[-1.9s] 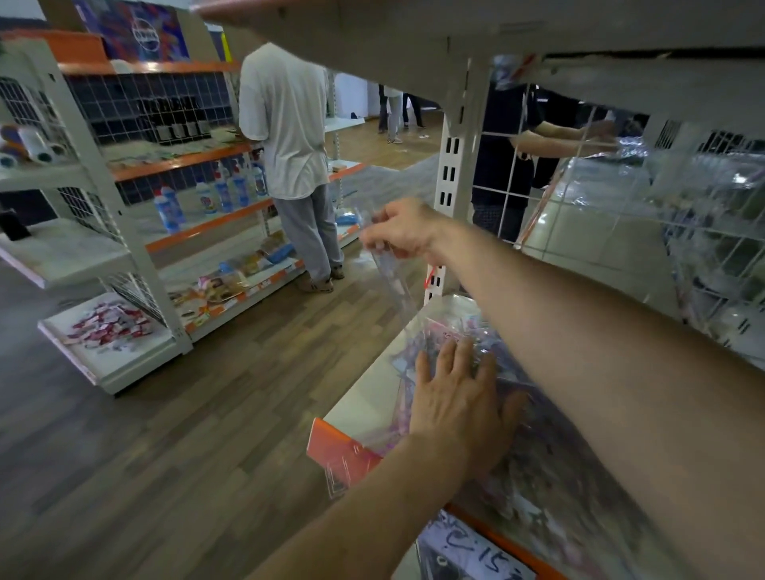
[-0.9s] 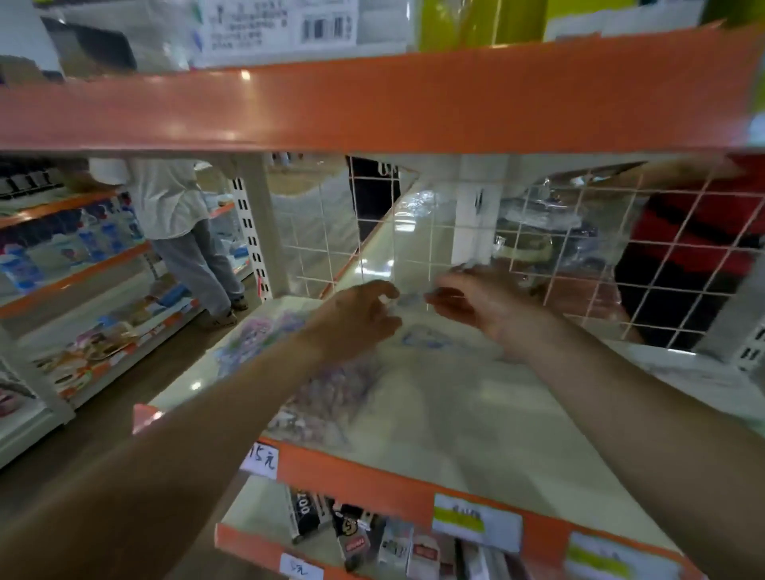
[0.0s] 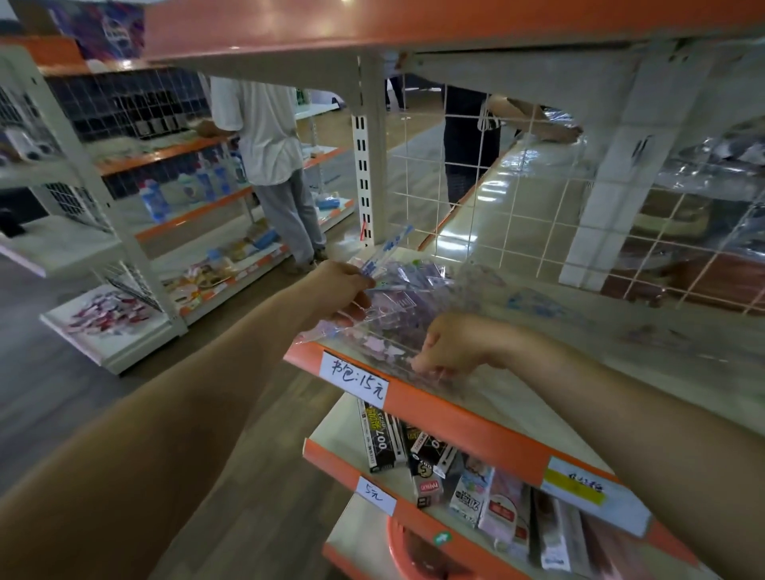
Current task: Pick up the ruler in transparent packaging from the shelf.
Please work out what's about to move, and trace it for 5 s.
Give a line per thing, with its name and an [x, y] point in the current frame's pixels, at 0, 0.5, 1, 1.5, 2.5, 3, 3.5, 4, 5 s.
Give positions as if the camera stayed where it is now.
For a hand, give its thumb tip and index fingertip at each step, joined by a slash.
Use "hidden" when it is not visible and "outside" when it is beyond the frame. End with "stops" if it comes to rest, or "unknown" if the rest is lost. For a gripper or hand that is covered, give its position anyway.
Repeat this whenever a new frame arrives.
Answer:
clear ruler with blue print: [382, 255] [487, 237] [673, 201] outside outside outside outside outside outside
clear ruler with pink print: [404, 356] [471, 291] [651, 280] outside outside outside stops
left hand: [369, 282]/[373, 291] [458, 279]/[454, 288] [594, 278]/[603, 276] [744, 294]/[744, 289] outside/[764, 342] outside outside outside outside
right hand: [410, 366]/[426, 373] [540, 269]/[535, 262] outside outside outside outside outside outside outside

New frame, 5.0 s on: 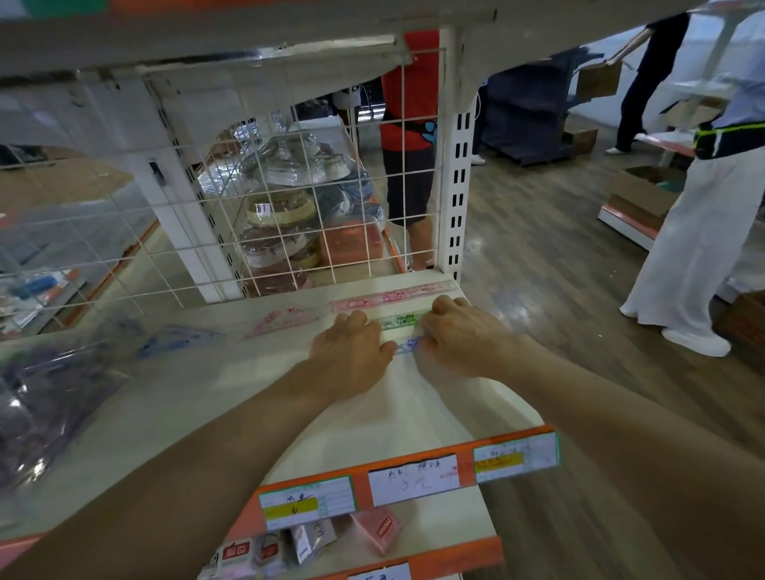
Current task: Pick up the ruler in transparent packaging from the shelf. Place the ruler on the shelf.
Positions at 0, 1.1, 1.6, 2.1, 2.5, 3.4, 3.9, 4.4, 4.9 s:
clear ruler with blue print: [406, 346] [404, 335] [413, 332] stops
left hand: [392, 335]/[377, 329] [392, 345]/[380, 331] [89, 398]/[100, 389] outside outside outside outside outside outside
right hand: [419, 329]/[423, 324] [417, 329]/[416, 324] [167, 404]/[183, 396] outside/[9, 503] outside [4, 378]/[33, 381] outside/[4, 392] outside/[2, 419] [50, 396]/[25, 418]

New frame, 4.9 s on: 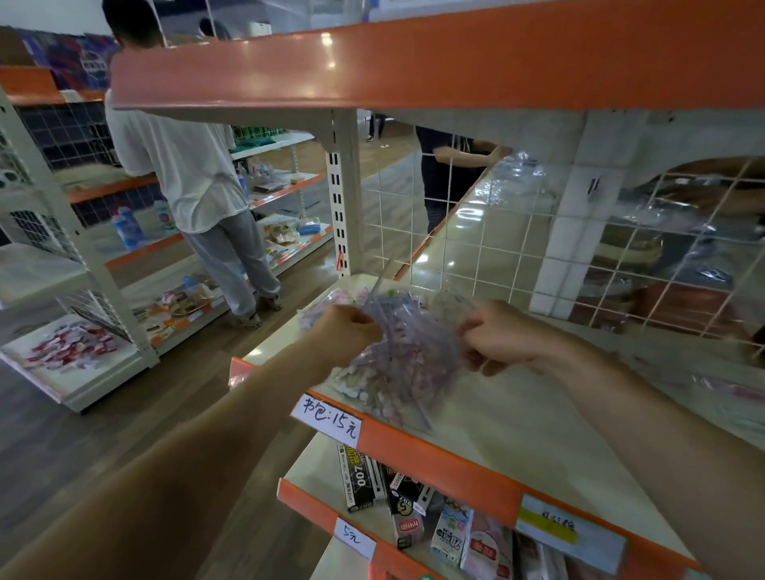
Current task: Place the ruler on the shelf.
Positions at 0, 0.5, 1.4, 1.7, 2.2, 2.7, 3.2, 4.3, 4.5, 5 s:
clear ruler with purple stripe: [373, 293] [506, 346] outside outside outside outside stops
clear ruler with purple stripe: [448, 329] [483, 306] [705, 365] [737, 387] [708, 429] outside outside outside stops
left hand: [378, 332]/[375, 337] [509, 321]/[515, 322] [740, 323]/outside outside outside outside outside outside outside outside
right hand: [474, 347]/[457, 355] [516, 358]/[519, 348] outside outside outside outside outside outside outside outside

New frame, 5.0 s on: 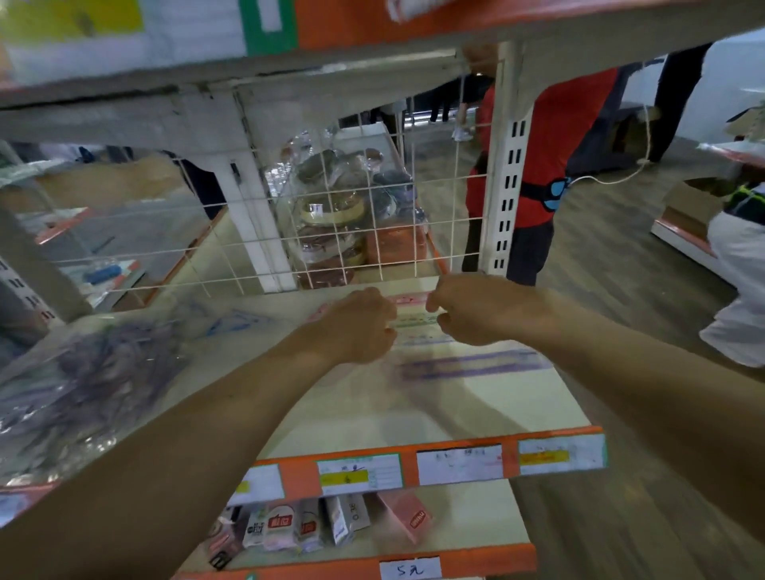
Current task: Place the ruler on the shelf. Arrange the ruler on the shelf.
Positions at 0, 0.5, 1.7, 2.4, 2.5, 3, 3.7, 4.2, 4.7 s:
wide clear stencil ruler: hidden hidden outside outside outside outside [195, 333] [481, 405] [490, 412]
left hand: [395, 324]/[395, 307] [173, 347]/[179, 326] outside outside outside outside [244, 336]/[248, 308] [450, 418]/[437, 388] [457, 422]/[435, 401]
right hand: [445, 310]/[433, 310] [241, 339]/[242, 338] [53, 413]/[67, 410] [9, 436]/outside [7, 439]/[3, 418] outside/[5, 417] [314, 333]/[301, 290] [535, 416]/[510, 370] [539, 419]/[512, 375]

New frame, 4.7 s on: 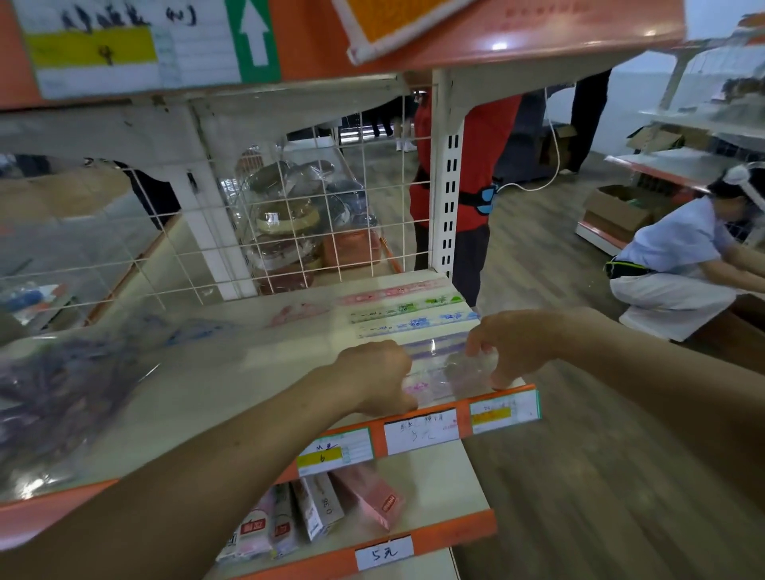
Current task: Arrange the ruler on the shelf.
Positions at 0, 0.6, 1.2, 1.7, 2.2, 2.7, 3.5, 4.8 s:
clear ruler with purple stripe: hidden hidden hidden hidden outside outside [214, 281] [414, 274]
left hand: [418, 396]/[398, 382] [252, 354]/[246, 319] outside outside outside outside/[15, 345] [207, 285]/[216, 260] [393, 289]/[393, 270]
right hand: [487, 385]/[463, 353] [285, 356]/[279, 343] [10, 416]/[21, 397] outside/[41, 370] [25, 377]/[37, 371] outside [233, 248]/[225, 247] [433, 281]/[419, 265]

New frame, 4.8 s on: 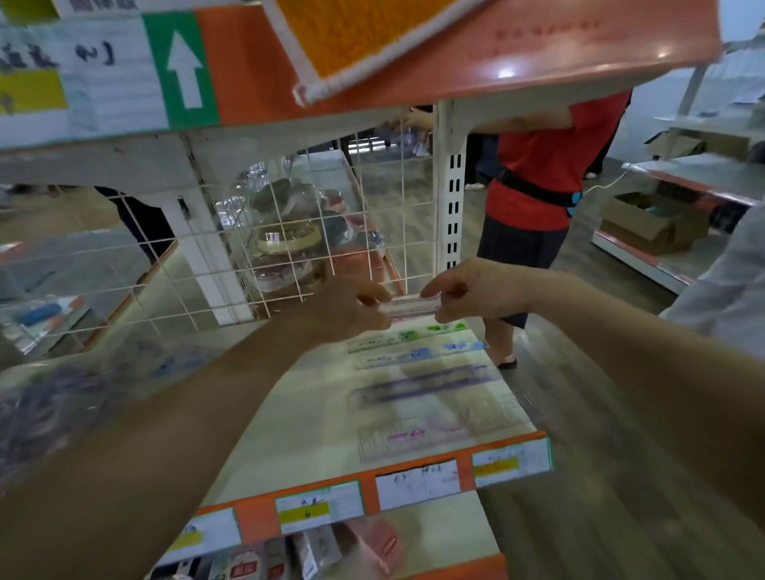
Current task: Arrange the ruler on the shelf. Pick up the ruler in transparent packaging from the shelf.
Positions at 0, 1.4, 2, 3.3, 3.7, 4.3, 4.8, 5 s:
clear ruler with purple stripe: [410, 307] [422, 384] hidden hidden hidden hidden hidden hidden
left hand: [389, 322]/[390, 299] [285, 365]/[283, 336] outside outside outside outside outside outside
right hand: [433, 313]/[418, 294] [315, 354]/[306, 336] [102, 400]/[96, 385] outside/[5, 391] outside/[4, 390] [10, 403]/[19, 400] outside outside

